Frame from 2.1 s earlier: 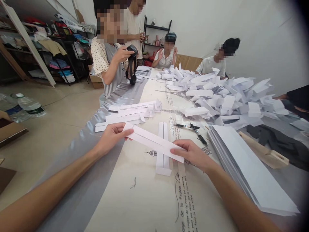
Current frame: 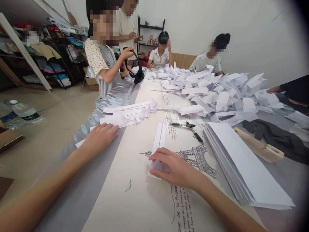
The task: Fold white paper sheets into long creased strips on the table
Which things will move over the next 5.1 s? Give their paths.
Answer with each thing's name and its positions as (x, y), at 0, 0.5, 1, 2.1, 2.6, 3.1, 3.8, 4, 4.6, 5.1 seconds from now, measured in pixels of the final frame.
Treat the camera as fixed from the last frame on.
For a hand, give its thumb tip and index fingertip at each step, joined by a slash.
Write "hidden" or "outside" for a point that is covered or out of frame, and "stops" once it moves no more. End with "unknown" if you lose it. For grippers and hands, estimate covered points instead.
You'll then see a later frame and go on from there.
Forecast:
folded white paper strip: (100, 131) (117, 119) (122, 115) stops
folded white paper strip with upturned end: (158, 148) (158, 147) (158, 148) (154, 144) (154, 144) (145, 144) (144, 146) (146, 150) (145, 146) (145, 146)
long white paper sheet: hidden hidden hidden (234, 153) (235, 153) (213, 162) (177, 177) (173, 174) (173, 171) (171, 170)
left hand: (118, 132)/(118, 130) (120, 123)/(129, 121) (128, 121)/(135, 116) (149, 166)/(142, 171) (148, 166)/(141, 170) (148, 171)/(136, 173) (148, 173)/(141, 175) (146, 177)/(136, 181) (145, 170)/(145, 167) (146, 172)/(150, 165)
right hand: (152, 172)/(150, 165) (153, 172)/(150, 168) (153, 174)/(155, 174) (230, 164)/(230, 164) (232, 164)/(234, 164) unknown

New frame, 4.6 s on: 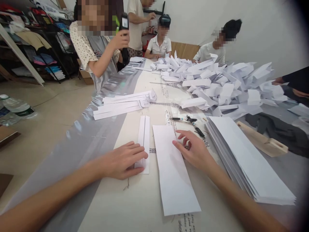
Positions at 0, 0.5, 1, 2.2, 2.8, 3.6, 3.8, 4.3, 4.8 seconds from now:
folded white paper strip with upturned end: (143, 142) (143, 143) (136, 142) (127, 145) stops
long white paper sheet: (173, 168) (171, 167) (171, 169) (170, 181) (163, 172) (161, 138) (158, 135) (155, 144) (154, 145)
left hand: (143, 168)/(144, 164) (145, 170)/(149, 162) (144, 167)/(154, 153) (133, 137)/(131, 136) (139, 140)/(139, 143) (131, 132)/(134, 124) (129, 131)/(130, 130) (129, 149)/(136, 146) (136, 149)/(138, 150)
right hand: (174, 141)/(175, 133) (172, 146)/(171, 135) (170, 147)/(169, 136) (168, 155)/(163, 146) (165, 160)/(158, 152) (186, 138)/(182, 130) (187, 138)/(185, 134) (181, 152)/(171, 150) (175, 153)/(166, 152)

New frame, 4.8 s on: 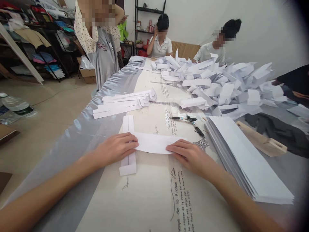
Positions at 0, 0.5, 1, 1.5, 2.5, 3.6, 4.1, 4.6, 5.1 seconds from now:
long white paper sheet: (154, 144) (157, 147) (155, 148) (157, 151) (155, 177) (155, 175) (150, 155) (154, 154) (152, 149)
left hand: (136, 147)/(137, 149) (137, 141)/(125, 146) (136, 143)/(134, 140) (138, 143)/(135, 144) (143, 139)/(139, 153) (140, 135)/(141, 144) (128, 123)/(129, 128) (130, 131)/(129, 134) (128, 135)/(120, 137)
right hand: (174, 152)/(166, 151) (177, 148)/(177, 144) (178, 150)/(170, 147) (172, 154)/(163, 151) (149, 176)/(145, 174) (150, 177)/(150, 177) (156, 165)/(154, 168) (163, 162)/(168, 172) (168, 159)/(156, 154)

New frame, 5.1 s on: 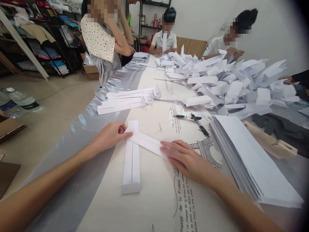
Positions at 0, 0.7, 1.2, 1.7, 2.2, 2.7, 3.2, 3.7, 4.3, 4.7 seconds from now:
long white paper sheet: (156, 146) (158, 148) (163, 152) (163, 143) (163, 144) (163, 144) (165, 142) (163, 141) stops
left hand: (132, 132)/(124, 133) (146, 148)/(149, 149) (145, 150)/(151, 150) (142, 141)/(150, 138) (141, 142)/(154, 136) (141, 142)/(154, 137) (138, 142)/(153, 136) (137, 140)/(150, 135) (136, 140)/(150, 135) (135, 138)/(146, 135)
right hand: (172, 157)/(160, 151) (172, 155)/(164, 146) (173, 148)/(169, 149) (190, 135)/(184, 146) (188, 137)/(190, 149) (188, 136)/(190, 148) (193, 135)/(191, 135) (192, 135)/(190, 133) (192, 134)/(189, 132) (188, 138)/(187, 137)

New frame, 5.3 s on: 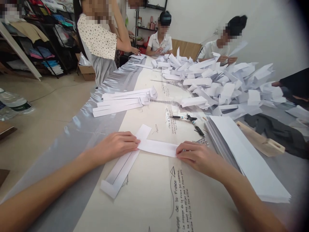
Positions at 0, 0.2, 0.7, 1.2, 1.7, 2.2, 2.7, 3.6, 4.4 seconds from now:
long white paper sheet: (155, 148) (155, 148) (152, 146) (148, 146) (148, 146) (149, 146) (149, 147) (139, 144) (148, 144)
left hand: (137, 148)/(137, 150) (137, 148)/(138, 149) (131, 148)/(140, 149) (134, 152)/(140, 152) (132, 156)/(144, 146) (141, 164)/(150, 150) (141, 165)/(150, 149) (129, 151)/(116, 129) unknown
right hand: (181, 154)/(180, 164) (182, 154)/(181, 164) (171, 154)/(166, 155) (168, 153)/(151, 150) (169, 153)/(151, 143) (177, 162)/(171, 145) (163, 153)/(154, 142) (155, 155)/(147, 143) (169, 149)/(165, 148)

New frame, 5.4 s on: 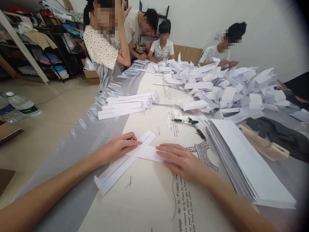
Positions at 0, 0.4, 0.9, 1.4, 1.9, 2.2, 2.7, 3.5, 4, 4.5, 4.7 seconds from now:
folded white paper strip with upturned end: (126, 162) (126, 162) (126, 162) (126, 162) (126, 162) (126, 162) (116, 146) (109, 132) stops
long white paper sheet: (150, 153) (149, 152) (149, 152) (155, 153) (156, 153) (156, 152) (159, 154) (173, 171) (171, 182) (168, 182) (167, 181)
left hand: (135, 145)/(142, 146) (133, 151)/(146, 153) (129, 156)/(145, 158) (128, 158)/(146, 158) (126, 164)/(150, 159) (124, 166)/(147, 160) unknown
right hand: (167, 159)/(156, 154) (160, 164)/(148, 159) (161, 168)/(150, 159) (173, 165)/(169, 170) (168, 165)/(166, 167) (167, 163)/(164, 165) (169, 159)/(165, 159) (173, 167)/(175, 166) (160, 164)/(154, 147) (155, 169)/(148, 151) (155, 169)/(148, 151)

